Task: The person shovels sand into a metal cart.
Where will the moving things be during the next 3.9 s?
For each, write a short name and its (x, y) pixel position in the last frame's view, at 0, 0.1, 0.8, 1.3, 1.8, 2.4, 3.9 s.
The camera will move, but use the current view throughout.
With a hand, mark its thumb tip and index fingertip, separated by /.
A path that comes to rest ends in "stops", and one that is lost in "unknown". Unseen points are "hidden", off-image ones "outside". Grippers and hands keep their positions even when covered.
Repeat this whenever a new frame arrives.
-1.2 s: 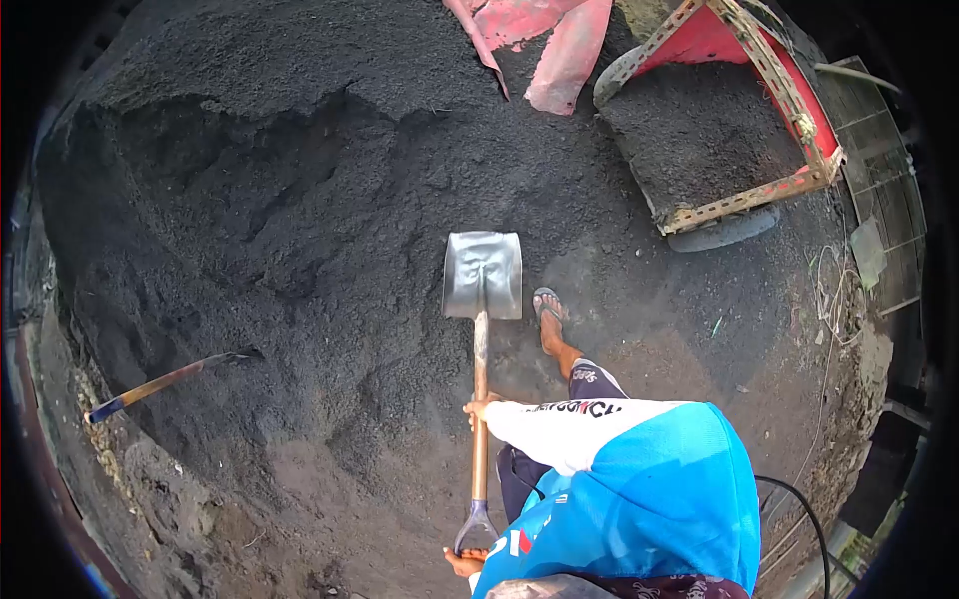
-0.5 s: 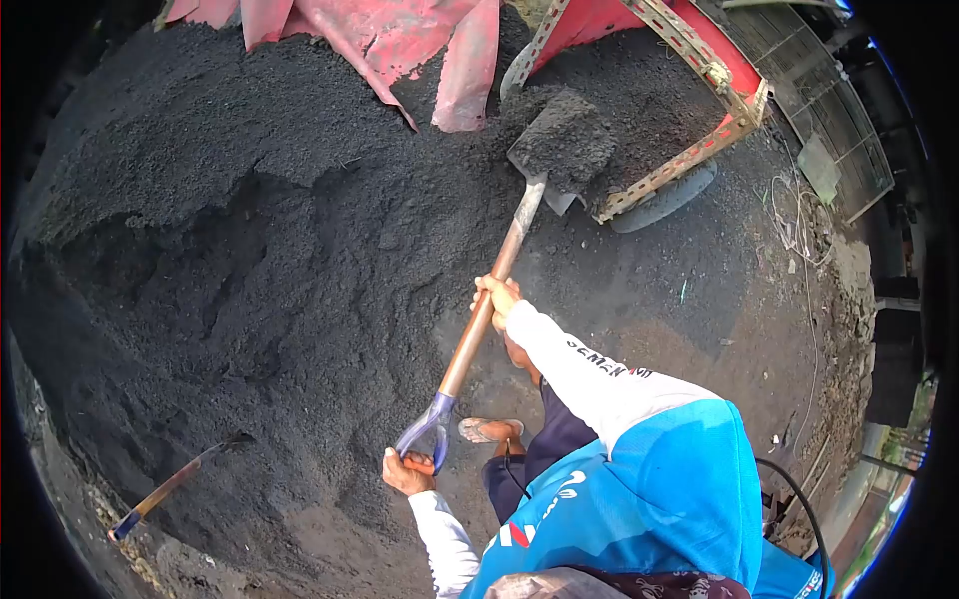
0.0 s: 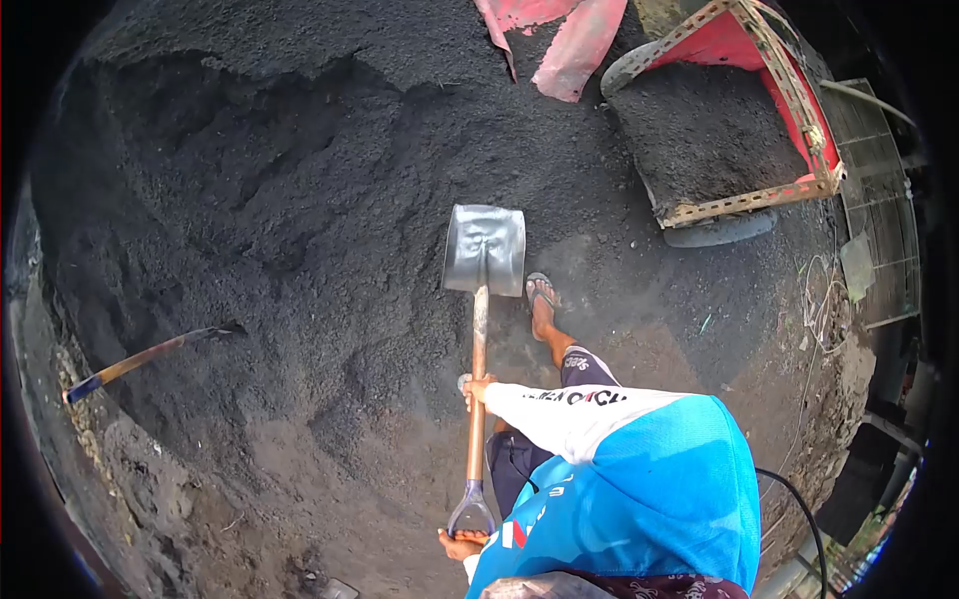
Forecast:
metal shovel with wooden shaft and purple D-grip: (479, 352) (464, 410) (540, 263) (507, 294) (436, 444) (552, 278) (655, 397)
left hand: (437, 530)/(457, 536) (453, 571)/(473, 574) (442, 438)/(465, 448) (439, 478)/(468, 480) (462, 572)/(479, 570) (450, 450)/(472, 462) (552, 369)/(551, 368)
right hand: (464, 389)/(470, 388) (454, 444)/(460, 443) (514, 284)/(524, 283) (494, 288)/(498, 293) (436, 467)/(441, 467) (526, 302)/(536, 302) (781, 387)/(782, 363)

